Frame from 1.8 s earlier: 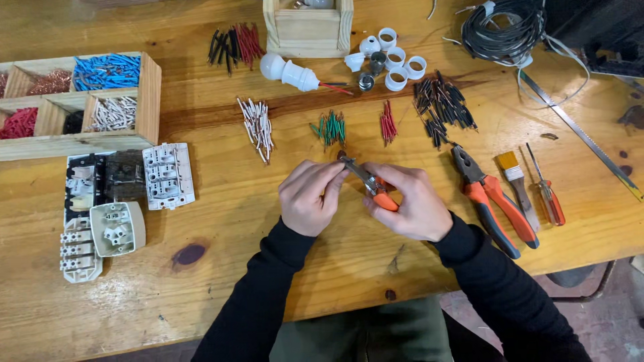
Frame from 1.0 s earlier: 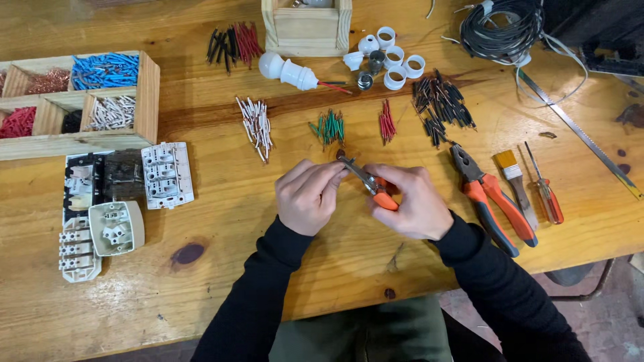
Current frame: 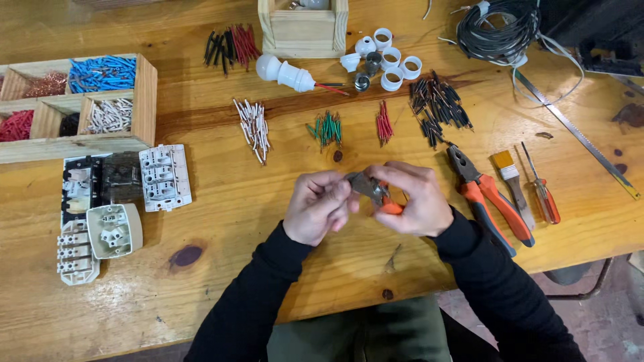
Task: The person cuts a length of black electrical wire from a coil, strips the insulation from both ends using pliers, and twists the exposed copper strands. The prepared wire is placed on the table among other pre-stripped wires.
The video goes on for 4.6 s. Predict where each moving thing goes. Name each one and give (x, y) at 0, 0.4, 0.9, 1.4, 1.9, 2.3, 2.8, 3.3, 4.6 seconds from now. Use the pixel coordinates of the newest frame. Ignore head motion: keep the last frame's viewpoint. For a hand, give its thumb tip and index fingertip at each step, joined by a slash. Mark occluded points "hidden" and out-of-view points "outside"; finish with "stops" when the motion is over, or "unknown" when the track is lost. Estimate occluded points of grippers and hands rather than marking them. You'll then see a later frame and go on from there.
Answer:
orange-handled cutting shears: (379, 194) (374, 188) (395, 203) (390, 188) (393, 186) (398, 196) (389, 184) (407, 206) (381, 187)
short black wire piece: (347, 177) (346, 203) (344, 240) hidden hidden hidden hidden (368, 234) hidden
left hand: (349, 183)/(356, 190) (343, 175)/(346, 169) (368, 210)/(369, 220) (353, 182)/(356, 178) (361, 180)/(358, 173) (367, 203)/(372, 203) (366, 183)/(357, 174) (377, 219)/(383, 223) (352, 183)/(350, 181)
right hand: (370, 202)/(361, 176) (369, 199)/(362, 168) (395, 203)/(374, 183) (389, 193)/(372, 166) (397, 190)/(373, 164) (397, 202)/(375, 178) (391, 193)/(370, 163) (399, 214)/(370, 198) (386, 198)/(364, 169)

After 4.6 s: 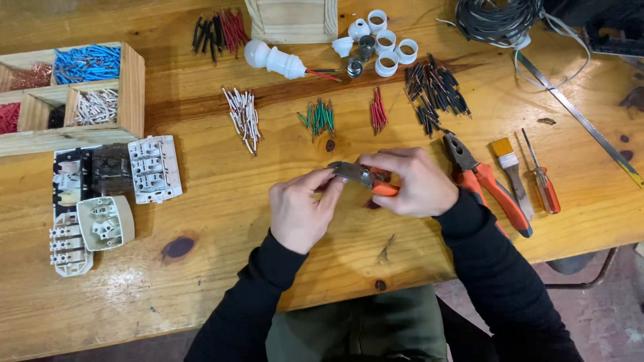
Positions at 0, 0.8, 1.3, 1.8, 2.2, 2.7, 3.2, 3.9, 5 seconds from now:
orange-handled cutting shears: (371, 180) (380, 182) (392, 203) (376, 179) (374, 183) (373, 181) (373, 178) (377, 177) (378, 173)
short black wire piece: hidden (347, 171) (354, 229) (342, 167) (325, 202) (326, 197) (331, 187) (329, 188) (326, 166)
left hand: (341, 175)/(339, 174) (354, 184)/(348, 177) (361, 213)/(370, 222) (338, 175)/(346, 175) (337, 182)/(343, 181) (334, 185)/(342, 174) (337, 179)/(349, 169) (341, 170)/(332, 157) (326, 164)/(339, 162)
right hand: (377, 190)/(353, 162) (386, 190)/(358, 168) (386, 213)/(356, 193) (381, 190)/(354, 161) (376, 195)/(353, 172) (371, 196)/(350, 169) (373, 193)/(352, 170) (373, 199)/(354, 167) (375, 190)/(356, 156)

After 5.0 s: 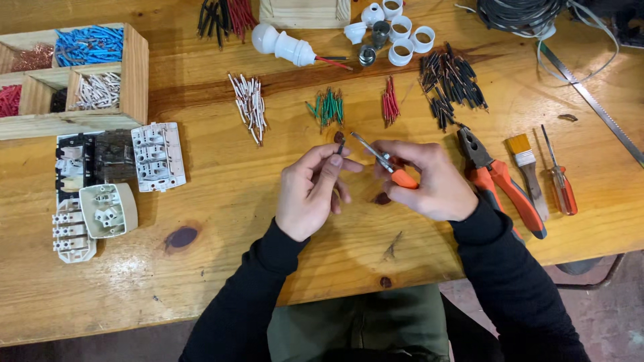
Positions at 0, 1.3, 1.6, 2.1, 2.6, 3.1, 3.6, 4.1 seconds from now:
orange-handled cutting shears: (389, 168) (373, 174) (375, 174) (376, 170) (375, 167) (373, 166) (375, 178) (380, 174)
short black wire piece: (335, 159) hidden hidden (341, 152) (341, 147) (342, 172) (342, 198) (342, 157)
left hand: (335, 156)/(349, 155) (335, 160)/(340, 160) (340, 162)/(344, 162) (335, 163)/(347, 156) (336, 161)/(346, 147) (334, 157)/(340, 142) (346, 170)/(348, 167) (340, 160)/(349, 163)
right hand: (386, 186)/(367, 149) (378, 186)/(363, 149) (380, 189)/(361, 152) (378, 186)/(359, 149) (374, 187)/(359, 149) (370, 186)/(359, 150) (373, 181)/(361, 151) (367, 175)/(363, 157)

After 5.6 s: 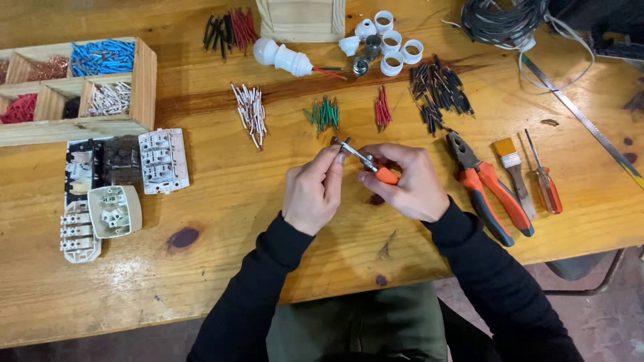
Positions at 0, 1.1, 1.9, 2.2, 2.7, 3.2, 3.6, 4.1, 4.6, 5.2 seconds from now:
orange-handled cutting shears: (373, 167) (412, 139) (426, 143) (418, 139) (371, 183) stops
short black wire piece: (342, 149) (340, 169) (345, 182) (341, 179) (343, 177) (346, 183) (335, 188) (345, 176) stops
left hand: (338, 157)/(350, 156) (342, 172)/(357, 156) (385, 196)/(365, 183) (377, 186)/(362, 178) (350, 172)/(361, 173) (355, 182)/(360, 199) (358, 179)/(364, 186) (347, 174)/(354, 172) (355, 183)/(357, 201) (355, 179)/(357, 171)
right hand: (363, 175)/(359, 155) (394, 155)/(381, 140) (424, 136)/(401, 144) (402, 148)/(390, 139) (353, 199)/(358, 164) (366, 177)/(361, 179) (365, 174)/(362, 180) (364, 175)/(367, 163) (364, 178)/(358, 184) (361, 168)/(361, 172)

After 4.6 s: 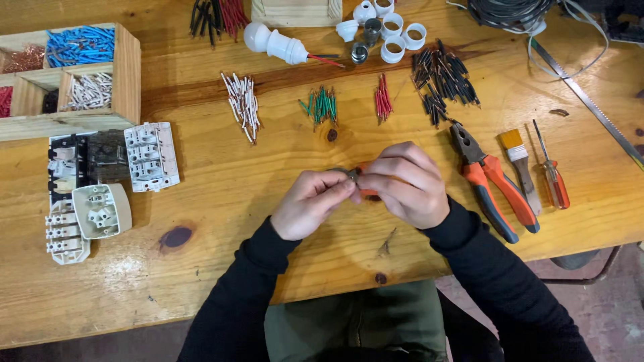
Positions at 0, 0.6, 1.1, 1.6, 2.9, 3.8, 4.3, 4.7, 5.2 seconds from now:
short black wire piece: (346, 179) (348, 176) (338, 171) (317, 168) (353, 176) (326, 178) (322, 179) (323, 178) (332, 182)
left hand: (354, 181)/(357, 200) (354, 177)/(357, 168) (350, 181)/(351, 175) (347, 171)/(352, 168) (355, 176)/(359, 173) (342, 169)/(352, 179) (343, 168)/(351, 178) (341, 167)/(350, 177) (354, 175)/(359, 184)
right hand: (365, 177)/(358, 182) (361, 165)/(361, 170) (361, 166)/(360, 174) (363, 164)/(358, 167) (365, 171)/(364, 176) (379, 157)/(370, 159) (398, 143)/(378, 151) (394, 187)/(377, 167) (359, 174)/(360, 171)

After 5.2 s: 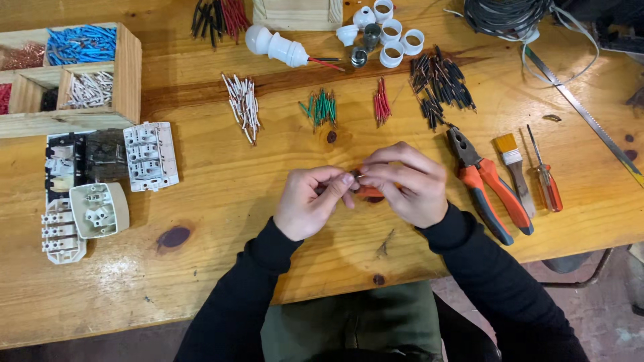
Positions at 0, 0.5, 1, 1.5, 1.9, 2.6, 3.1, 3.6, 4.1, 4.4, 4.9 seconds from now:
orange-handled cutting shears: (369, 187) (369, 187) (369, 187) (369, 187) (369, 187) (378, 183) (396, 173) (390, 191) (389, 190) stops
short black wire piece: (332, 182) (350, 176) (346, 174) (327, 184) (333, 188) (331, 178) (316, 174) (346, 174) stops
left hand: (353, 176)/(358, 185) (355, 178)/(356, 171) (350, 174)/(350, 168) (347, 171)/(353, 172) (352, 173)/(357, 173) (348, 172)/(352, 171) (334, 167)/(338, 166) (348, 173)/(351, 168) (346, 174)/(348, 168) stops
right hand: (358, 175)/(359, 172) (363, 164)/(361, 173) (372, 161)/(371, 161) (366, 167)/(366, 167) (368, 167)/(369, 170) (369, 197)/(381, 162) (383, 196)/(401, 148) (388, 195)/(382, 173) (386, 192)/(384, 173) stops

